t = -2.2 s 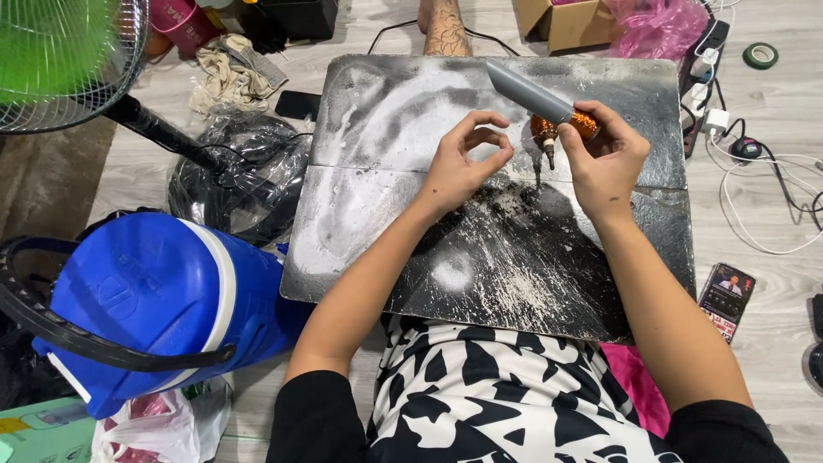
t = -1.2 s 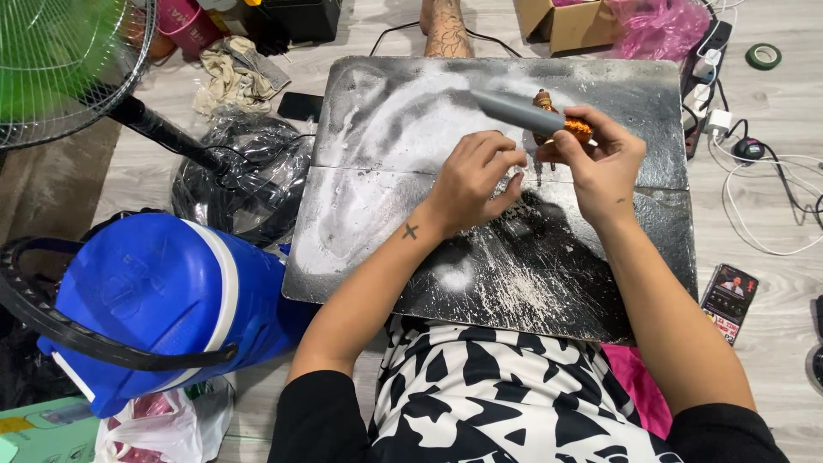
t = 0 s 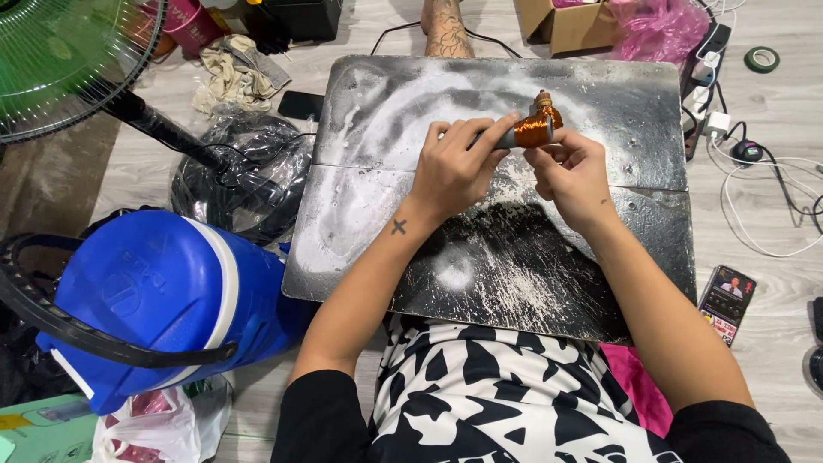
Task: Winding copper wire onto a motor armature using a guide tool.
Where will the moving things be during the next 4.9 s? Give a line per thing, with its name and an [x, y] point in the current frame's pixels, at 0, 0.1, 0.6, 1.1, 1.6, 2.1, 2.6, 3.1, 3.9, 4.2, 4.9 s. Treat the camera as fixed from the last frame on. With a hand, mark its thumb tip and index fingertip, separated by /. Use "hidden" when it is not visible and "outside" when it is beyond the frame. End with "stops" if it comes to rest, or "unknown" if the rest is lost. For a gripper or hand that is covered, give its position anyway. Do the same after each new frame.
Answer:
gray pipe with copper wire coil: [496, 136] [497, 143] [488, 167] [486, 175] [489, 160] [493, 154] [498, 155] [491, 140] [482, 126] [474, 125] [497, 129]
left hand: [509, 145]/[513, 113] [511, 152]/[510, 123] [496, 175]/[483, 165] [498, 173]/[499, 178] [498, 159]/[492, 155] [495, 148]/[505, 138] [493, 173]/[502, 146] [485, 149]/[472, 116] [473, 112]/[488, 107] [465, 114]/[486, 94] [502, 179]/[510, 100]
right hand: [529, 150]/[531, 143] [525, 151]/[527, 148] [522, 168]/[522, 168] [520, 170]/[516, 165] [527, 159]/[532, 159] [526, 158]/[530, 160] [528, 161]/[529, 163] [535, 162]/[532, 166] [528, 171]/[530, 181] [525, 176]/[527, 167] [545, 154]/[544, 142]

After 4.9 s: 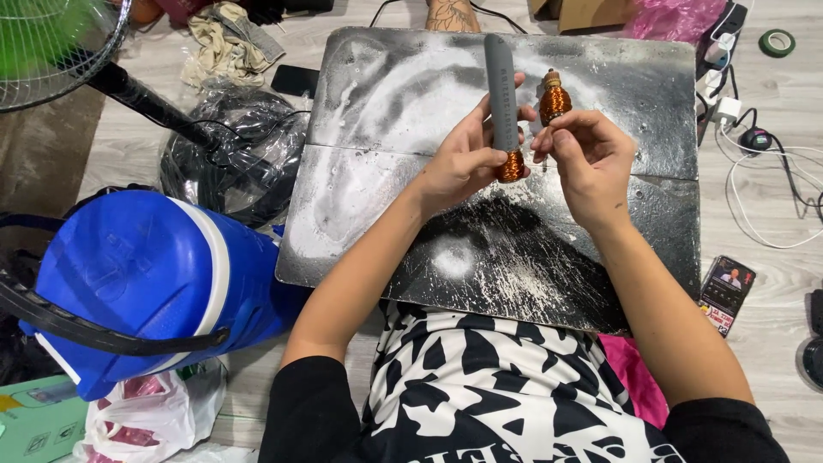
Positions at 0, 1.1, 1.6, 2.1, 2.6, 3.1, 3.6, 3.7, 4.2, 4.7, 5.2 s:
gray pipe with copper wire coil: [504, 108] [507, 95] [514, 98] [522, 102] [529, 109] [530, 111] [494, 80] [497, 81] [492, 88] [471, 81] [457, 86]
left hand: [508, 162]/[520, 76] [508, 149]/[491, 60] [514, 153]/[498, 63] [522, 153]/[510, 67] [519, 158]/[521, 74] [518, 160]/[520, 76] [502, 127]/[475, 50] [500, 127]/[483, 52] [480, 125]/[493, 63] [476, 93]/[484, 54] [450, 83]/[471, 55]
right hand: [555, 137]/[554, 124] [558, 141]/[545, 133] [557, 141]/[546, 129] [542, 147]/[536, 131] [535, 156]/[522, 140] [532, 157]/[528, 154] [561, 130]/[566, 133] [566, 127]/[570, 131] [592, 118]/[595, 122] [590, 136]/[590, 139] [590, 146]/[592, 145]

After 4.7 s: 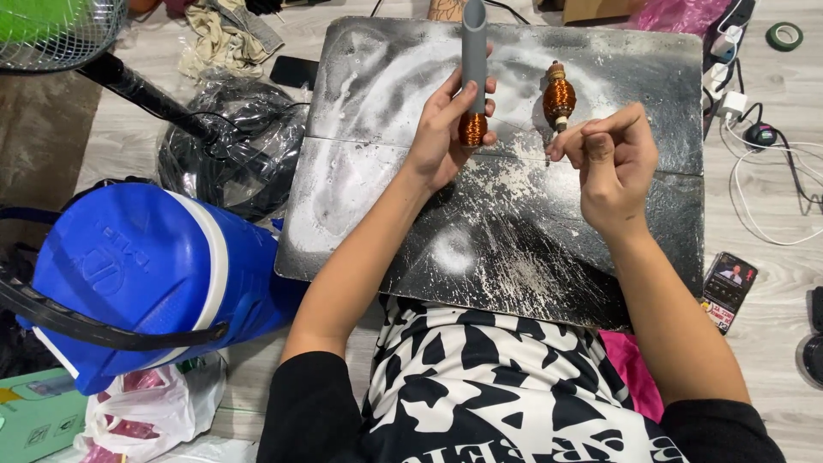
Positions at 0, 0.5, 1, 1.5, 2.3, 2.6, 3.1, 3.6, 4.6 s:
gray pipe with copper wire coil: [473, 73] [459, 79] [460, 79] [453, 79] [489, 103] [506, 114] [516, 104] stops
left hand: [478, 86]/[486, 46] [451, 75]/[474, 47] [461, 76]/[476, 49] [444, 73]/[481, 47] [478, 99]/[526, 85] [484, 96]/[536, 96] [512, 132]/[518, 83] [522, 134]/[523, 85] [526, 127]/[512, 81]
right hand: [594, 131]/[595, 133] [595, 141]/[597, 140] [589, 141]/[596, 141] [635, 160]/[590, 124] [503, 177]/[500, 173] [510, 159]/[506, 153] [526, 146]/[525, 142] [532, 153]/[518, 147] [517, 163]/[523, 146]

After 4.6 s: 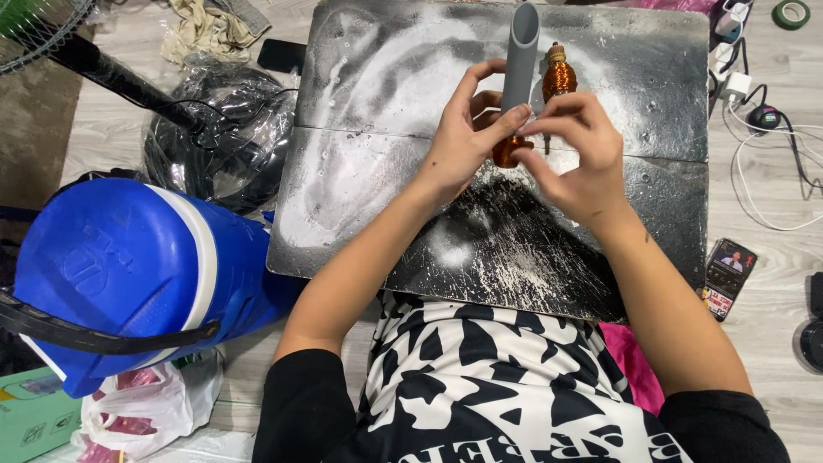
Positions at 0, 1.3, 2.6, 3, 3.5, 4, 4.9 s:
gray pipe with copper wire coil: [517, 87] [472, 81] [479, 79] [490, 66] [490, 68] [499, 71] [542, 90]
left hand: [527, 113]/[512, 62] [485, 91]/[483, 61] [500, 113]/[509, 61] [486, 93]/[489, 28] [473, 90]/[487, 36] [491, 125]/[489, 34] [514, 124]/[523, 44]
right hand: [517, 152]/[524, 134] [550, 147]/[539, 89] [624, 126]/[608, 125] [638, 133]/[619, 135] [629, 135]/[611, 136] [623, 138]/[607, 137] [675, 121]/[643, 79]

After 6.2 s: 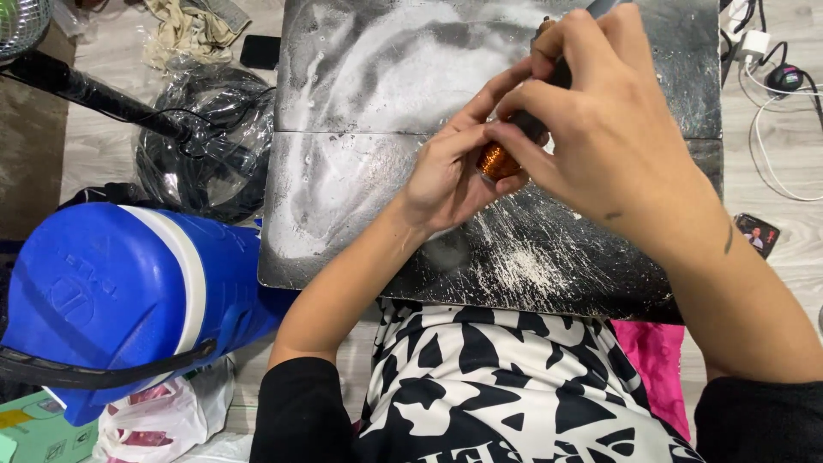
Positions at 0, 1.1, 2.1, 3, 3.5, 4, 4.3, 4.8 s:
gray pipe with copper wire coil: [545, 93] [519, 75] [478, 48] [452, 23] [451, 20] [456, 31] [437, 30] [410, 26]
left hand: [501, 118]/[536, 64] [483, 106]/[506, 57] [450, 78]/[455, 24] [429, 52]/[437, 4] [434, 53]/outside [436, 55]/[435, 7] [424, 44]/[461, 18] [396, 30]/[433, 2]
right hand: [499, 119]/[512, 109] [520, 134]/[510, 120] [532, 190]/[531, 170] [681, 234]/[650, 219] outside/[789, 190] [597, 187]/[574, 126] [592, 186]/[621, 208] [628, 184]/[657, 229]

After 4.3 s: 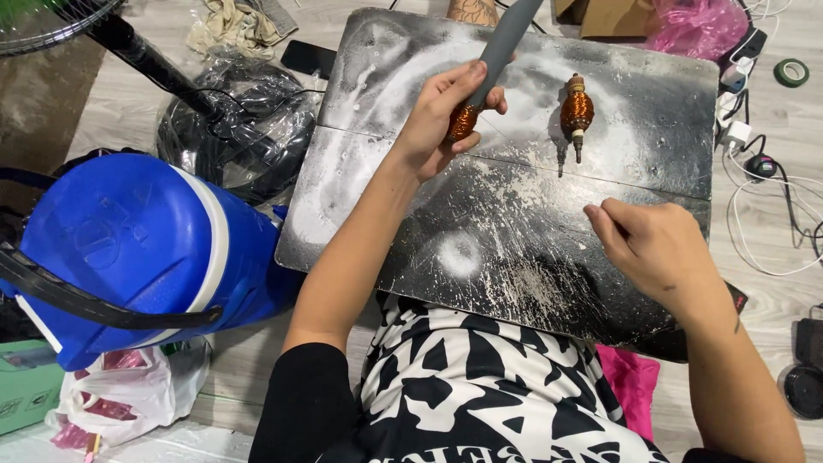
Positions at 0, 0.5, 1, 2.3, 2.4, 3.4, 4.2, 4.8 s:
gray pipe with copper wire coil: [491, 62] [469, 55] [472, 51] [564, 128] [557, 115] [513, 131] [522, 154] [511, 132]
left hand: [482, 70]/[511, 57] [458, 55]/[490, 41] [468, 59]/[492, 40] [556, 143]/[564, 106] [547, 130]/[560, 92] [519, 143]/[530, 117] [526, 167]/[528, 136] [515, 139]/[509, 115]
right hand: [597, 211]/[618, 234] [626, 215]/[646, 256] [642, 218]/[658, 252] [551, 178]/[543, 166] [546, 154]/[538, 154] [552, 162]/[559, 131] [548, 169]/[548, 141] [542, 158]/[556, 184]

